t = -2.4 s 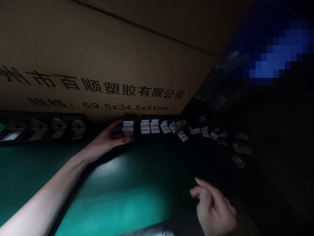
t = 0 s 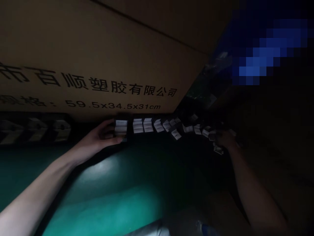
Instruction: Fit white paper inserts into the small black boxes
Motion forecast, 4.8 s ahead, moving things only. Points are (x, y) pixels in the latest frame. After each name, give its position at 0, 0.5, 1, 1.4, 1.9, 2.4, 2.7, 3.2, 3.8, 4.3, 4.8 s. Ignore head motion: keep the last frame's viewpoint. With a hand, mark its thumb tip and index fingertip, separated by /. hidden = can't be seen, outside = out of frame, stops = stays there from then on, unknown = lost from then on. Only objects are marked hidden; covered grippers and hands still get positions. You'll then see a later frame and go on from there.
small black box: (121, 129) (121, 130) (120, 130) (120, 130) (120, 131) (118, 132) (118, 134) (117, 138) (119, 137) stops
flat white paper insert: hidden hidden (221, 126) (157, 140) (131, 139) (133, 138) (133, 141) (171, 158) (203, 146) stops
left hand: (123, 136)/(115, 120) (123, 137)/(116, 121) (123, 139)/(117, 120) (122, 140)/(117, 120) (123, 140)/(118, 120) (121, 136)/(116, 124) (118, 130)/(117, 125) (120, 132)/(119, 125) (120, 131)/(115, 123) (118, 134)/(115, 122) (117, 132)/(115, 123)

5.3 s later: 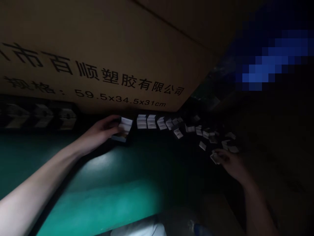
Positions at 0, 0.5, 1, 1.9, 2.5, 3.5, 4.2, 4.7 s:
small black box: (123, 129) (123, 126) (123, 126) (124, 126) (123, 126) (127, 129) (131, 128) (132, 128)
folded white paper insert: (215, 157) (153, 137) (136, 139) (138, 141) (138, 138) (136, 137) stops
right hand: (215, 155)/(213, 151) (152, 141)/(149, 129) (138, 144)/(136, 131) (135, 145)/(136, 131) (134, 144)/(142, 137) (139, 142)/(137, 136) (137, 142)/(129, 135) (134, 141)/(133, 139)

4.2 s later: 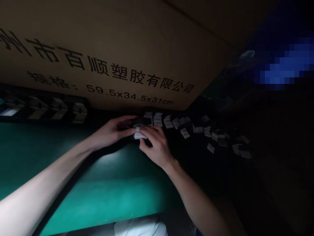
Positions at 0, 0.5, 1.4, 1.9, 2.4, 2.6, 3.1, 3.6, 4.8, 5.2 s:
small black box: (137, 125) (138, 125) (140, 132) (140, 134) (137, 129) (136, 128) (136, 128) (135, 128) (134, 128) (139, 129)
folded white paper insert: (140, 133) (140, 133) (142, 141) (142, 144) (139, 137) (139, 134) (138, 133) (137, 132) (134, 132) (138, 134)
left hand: (139, 130)/(139, 117) (140, 132)/(141, 121) (140, 141)/(145, 124) (141, 140)/(145, 125) (138, 135)/(141, 120) (138, 133)/(140, 121) (138, 133)/(140, 128) (136, 140)/(142, 119) (137, 139)/(139, 117) (141, 142)/(142, 118)
right hand: (143, 138)/(135, 132) (140, 138)/(139, 135) (144, 134)/(143, 135) (142, 137)/(140, 137) (143, 138)/(141, 133) (142, 139)/(142, 133) (143, 136)/(142, 133) (142, 137)/(140, 136) (142, 139)/(134, 137) (143, 132)/(144, 134)

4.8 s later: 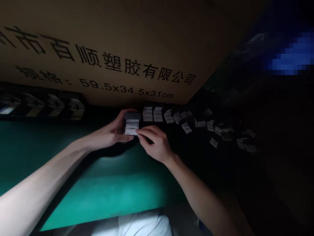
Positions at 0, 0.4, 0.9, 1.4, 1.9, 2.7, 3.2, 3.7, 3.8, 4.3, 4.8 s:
small black box: (132, 123) (137, 124) (140, 126) (140, 126) (142, 128) (139, 120) (140, 123) (139, 126) (139, 127) (140, 126) (137, 136)
folded white paper insert: (132, 128) (137, 129) (139, 131) (139, 131) (140, 133) (138, 123) (139, 127) (138, 131) (138, 131) (139, 131) (136, 137)
left hand: (135, 134)/(137, 112) (140, 138)/(140, 113) (142, 138)/(142, 116) (142, 140)/(143, 116) (142, 141)/(144, 115) (139, 129)/(141, 117) (140, 132)/(143, 119) (140, 125)/(142, 124) (140, 126)/(142, 125) (141, 126)/(142, 126) (141, 129)/(137, 137)
right hand: (140, 135)/(132, 133) (142, 128)/(143, 129) (142, 129)/(145, 129) (143, 127)/(145, 126) (142, 127)/(144, 125) (141, 133)/(144, 118) (140, 132)/(144, 120) (141, 130)/(145, 125) (141, 130)/(146, 126) (142, 127)/(145, 127) (141, 128)/(145, 122)

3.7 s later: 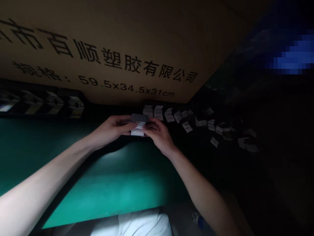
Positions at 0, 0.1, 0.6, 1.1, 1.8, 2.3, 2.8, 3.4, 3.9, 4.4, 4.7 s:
small black box: (139, 125) (139, 125) (140, 125) (137, 134) (141, 128) (141, 130) (138, 127) (146, 136) (174, 149) (202, 155) (207, 149)
folded white paper insert: (138, 129) (138, 130) (139, 130) (136, 136) (139, 129) (139, 130) hidden hidden hidden hidden hidden
left hand: (140, 123)/(142, 122) (140, 124)/(142, 124) (141, 124)/(142, 125) (141, 128)/(137, 135) (141, 138)/(141, 128) (139, 139)/(140, 129) (140, 134)/(136, 122) (146, 149)/(144, 132) (150, 153)/(157, 144) (118, 122)/(114, 127) (117, 120)/(112, 125)
right hand: (141, 128)/(145, 124) (141, 128)/(146, 125) (142, 125)/(145, 125) (141, 126)/(145, 121) (148, 121)/(149, 120) (146, 123)/(148, 118) (144, 126)/(142, 129) (148, 133)/(144, 137) (169, 156)/(168, 148) (194, 160)/(197, 153) (200, 154)/(202, 146)

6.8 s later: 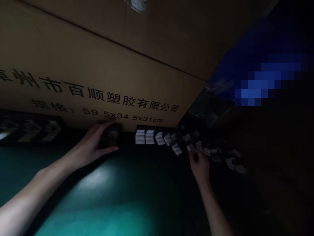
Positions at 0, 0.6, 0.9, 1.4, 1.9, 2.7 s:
small black box: (112, 136) (114, 145) stops
folded white paper insert: hidden (200, 152) (206, 154) (218, 166) stops
left hand: (116, 147)/(113, 123) (114, 140)/(116, 135) (114, 140)/(116, 135) (113, 140)/(112, 133) (115, 140)/(112, 133) (115, 141)/(115, 135)
right hand: (191, 152)/(191, 150) (204, 152)/(200, 153) (213, 153)/(209, 155) (228, 168)/(227, 163) (218, 152)/(214, 150) (216, 147)/(221, 150)

